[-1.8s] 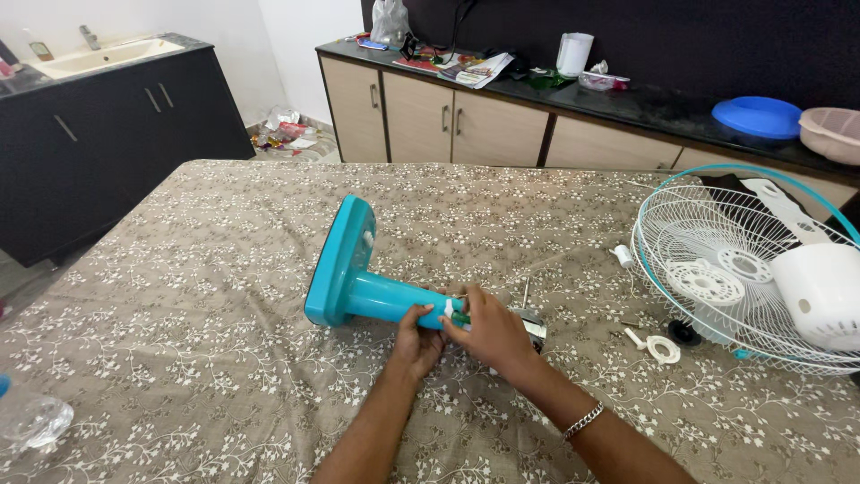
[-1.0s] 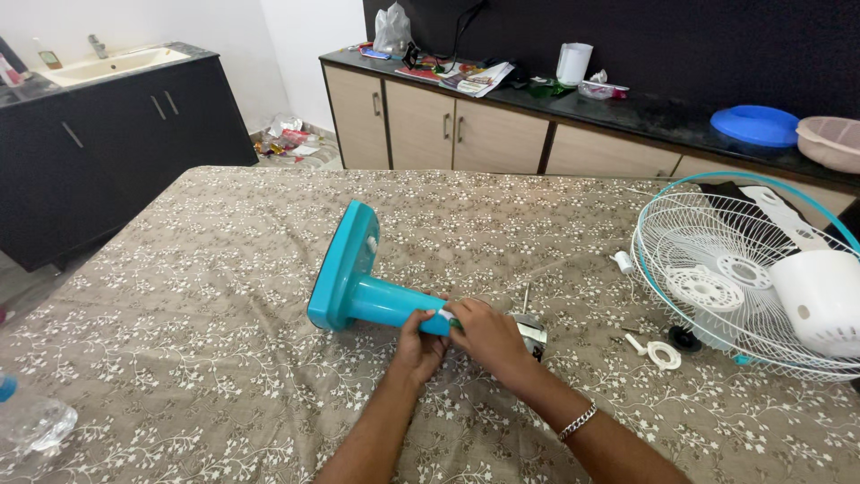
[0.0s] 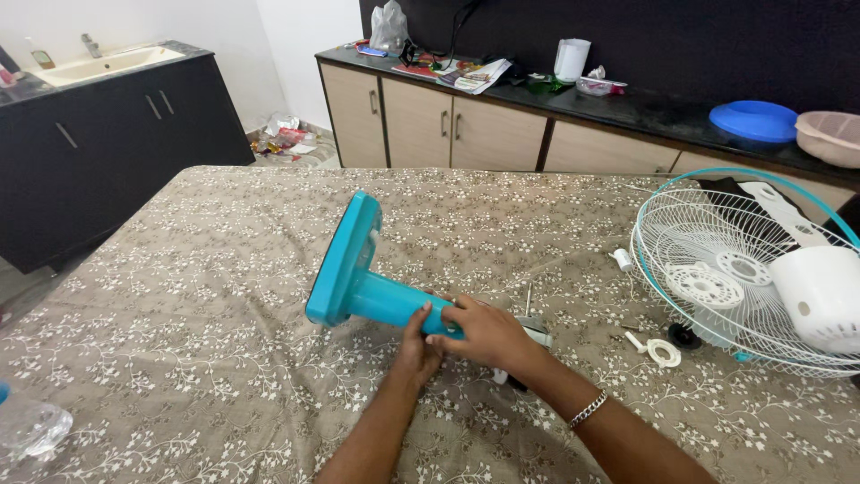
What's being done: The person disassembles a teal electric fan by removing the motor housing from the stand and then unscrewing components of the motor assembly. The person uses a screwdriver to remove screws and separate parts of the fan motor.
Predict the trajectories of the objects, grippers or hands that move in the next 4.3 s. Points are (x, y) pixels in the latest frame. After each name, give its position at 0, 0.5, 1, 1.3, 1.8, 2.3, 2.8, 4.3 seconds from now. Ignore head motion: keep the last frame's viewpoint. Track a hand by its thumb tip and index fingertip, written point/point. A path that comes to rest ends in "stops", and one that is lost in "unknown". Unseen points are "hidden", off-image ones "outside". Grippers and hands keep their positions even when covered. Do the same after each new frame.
teal fan stand: (367, 284) (361, 286) (359, 288) (360, 289) (358, 286) (360, 284) (363, 283) (379, 257)
green-handled screwdriver: (456, 324) (456, 321) (460, 319) (463, 317) (468, 315) (633, 294) (659, 316) (561, 322)
small white wing knob: (448, 318) (445, 321) hidden hidden hidden (614, 281) hidden (643, 321)
left hand: (426, 304)/(434, 295) (423, 310)/(428, 297) (419, 308)/(435, 305) (424, 306)/(433, 298) (421, 307)/(425, 292) (419, 307)/(419, 293) (419, 304)/(432, 301) (396, 301)/(390, 302)
right hand: (441, 342)/(447, 323) (448, 324)/(446, 300) (451, 334)/(427, 315) (455, 335)/(445, 324) (464, 317)/(451, 298) (608, 293)/(607, 275) (646, 318)/(647, 303) (548, 329)/(544, 319)

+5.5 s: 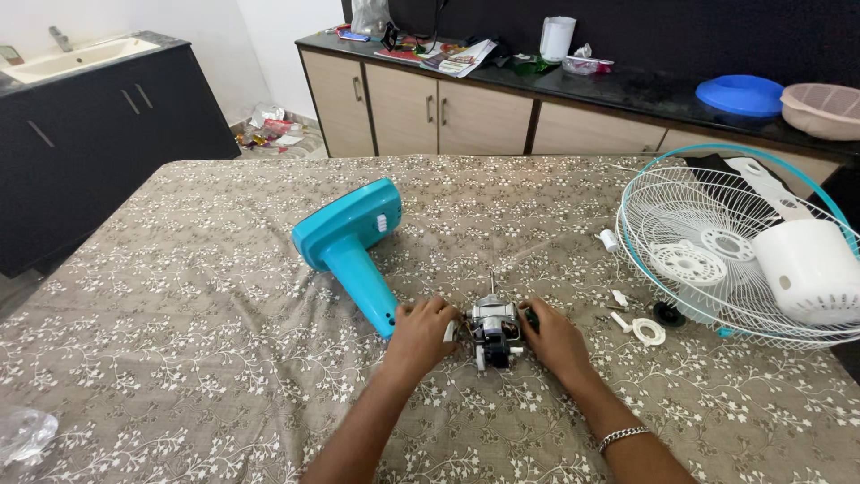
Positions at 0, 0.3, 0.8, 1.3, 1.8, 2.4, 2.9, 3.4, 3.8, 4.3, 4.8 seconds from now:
fan motor assembly with white bracket: (490, 332) (488, 331) (490, 328) (483, 317) (475, 300) (466, 304) (475, 308) (474, 301) (471, 295) (466, 303) (465, 307)
left hand: (455, 350)/(457, 315) (456, 359)/(455, 316) (452, 354)/(464, 305) (455, 338)/(451, 298) (464, 302)/(436, 276) (465, 325)/(417, 306) (465, 355)/(433, 321) (490, 317)/(451, 296) (484, 307)/(454, 282) (479, 331)/(460, 284) (471, 325)/(450, 292)
right hand: (521, 315)/(523, 310) (517, 313)/(525, 300) (482, 374)/(499, 313) (496, 340)/(494, 304) (482, 328)/(490, 281) (481, 327)/(490, 286) (488, 326)/(499, 296) (488, 316)/(500, 291) (486, 312)/(497, 290) (487, 325)/(488, 276) (482, 337)/(483, 274)

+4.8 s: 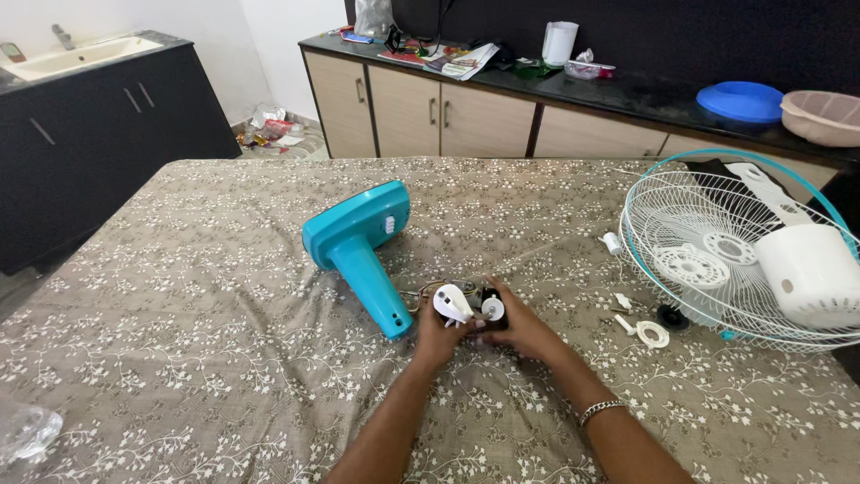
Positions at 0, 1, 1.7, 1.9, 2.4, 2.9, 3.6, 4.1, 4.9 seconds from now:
green-handled screwdriver: hidden (527, 307) (519, 319) (513, 324) (513, 325) (509, 318) hidden hidden hidden
right hand: (485, 336)/(486, 274) (509, 310)/(507, 306) (497, 320)/(509, 311) (493, 324)/(502, 316) (490, 323)/(499, 315) (488, 319)/(501, 300) (489, 327)/(494, 314) (496, 327)/(502, 318) (498, 325)/(503, 313)

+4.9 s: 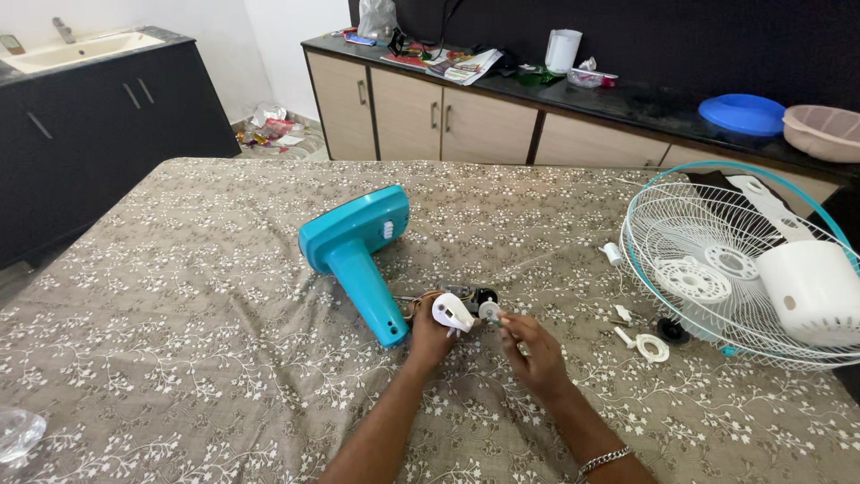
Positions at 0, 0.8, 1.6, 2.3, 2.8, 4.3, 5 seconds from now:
green-handled screwdriver: hidden hidden (511, 328) (498, 327) (495, 333) (609, 318) (550, 318)
right hand: (498, 337)/(503, 325) (499, 338)/(502, 327) (496, 330)/(498, 318) (499, 335)/(491, 313) (492, 341)/(490, 317) (596, 326)/(602, 324) (527, 318)/(529, 304)

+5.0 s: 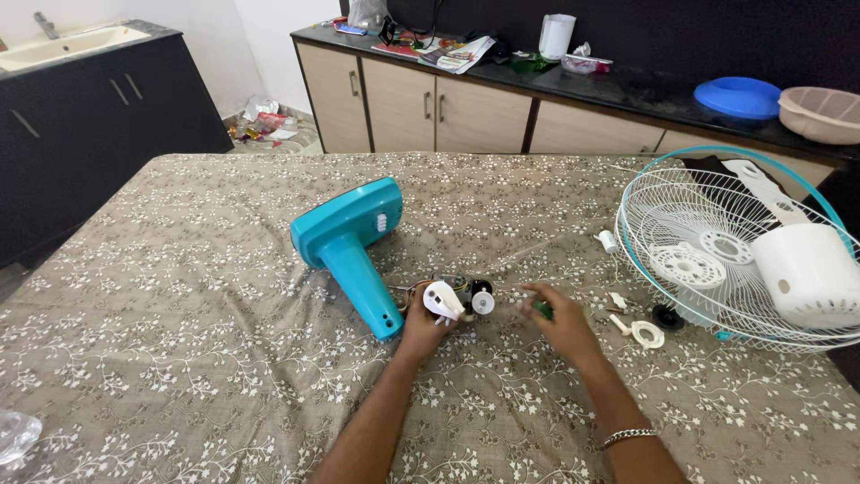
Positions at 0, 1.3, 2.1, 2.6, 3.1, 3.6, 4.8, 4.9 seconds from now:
fan motor assembly with white bracket: (460, 298) (456, 306) (454, 316) (457, 320) (468, 311) (467, 311) (465, 301) (466, 300)
green-handled screwdriver: (543, 308) (506, 316) (498, 319) (496, 318) (508, 312) (510, 299) (529, 296) (538, 297)
left hand: (461, 316)/(443, 285) (440, 306)/(435, 287) (425, 290)/(445, 293) (433, 292)/(447, 293) (449, 300)/(457, 303) (428, 342)/(406, 329) (474, 329)/(454, 271) (475, 329)/(456, 272)
right hand: (520, 308)/(523, 294) (476, 326)/(496, 309) (482, 318)/(480, 303) (482, 318)/(480, 305) (495, 309)/(489, 309) (494, 302)/(489, 298) (528, 290)/(520, 284) (519, 292)/(515, 288)

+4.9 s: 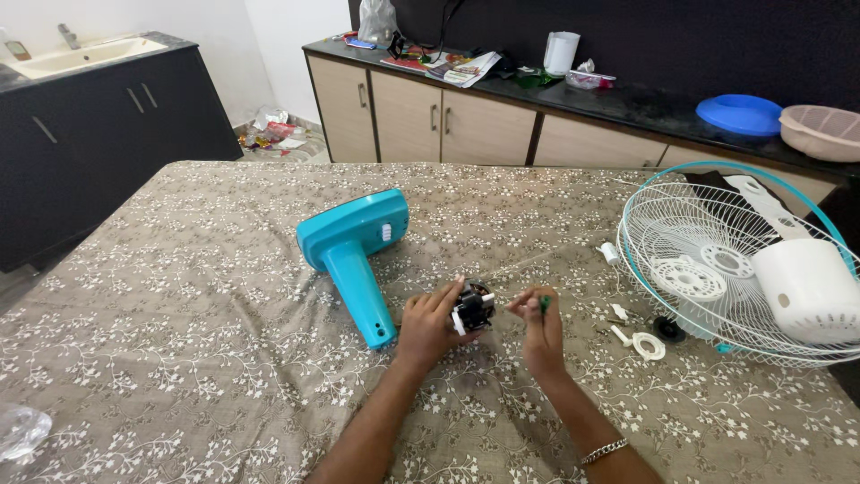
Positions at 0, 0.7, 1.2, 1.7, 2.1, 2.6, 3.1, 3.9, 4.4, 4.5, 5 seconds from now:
green-handled screwdriver: (543, 305) (509, 329) (543, 311) (500, 311) (494, 311) (497, 310) (486, 317) hidden hidden hidden (483, 300)
left hand: (480, 335)/(461, 278) (466, 341)/(471, 289) (462, 333)/(473, 286) (470, 329)/(463, 282) stops
right hand: (524, 300)/(520, 296) (478, 346)/(501, 317) (538, 307)/(537, 300) (488, 316)/(495, 303) (481, 316)/(489, 302) (481, 314)/(487, 300) (473, 322)/(479, 304) (470, 321)/(473, 302) (473, 321)/(464, 302) (474, 322)/(467, 299) (476, 308)/(481, 281)

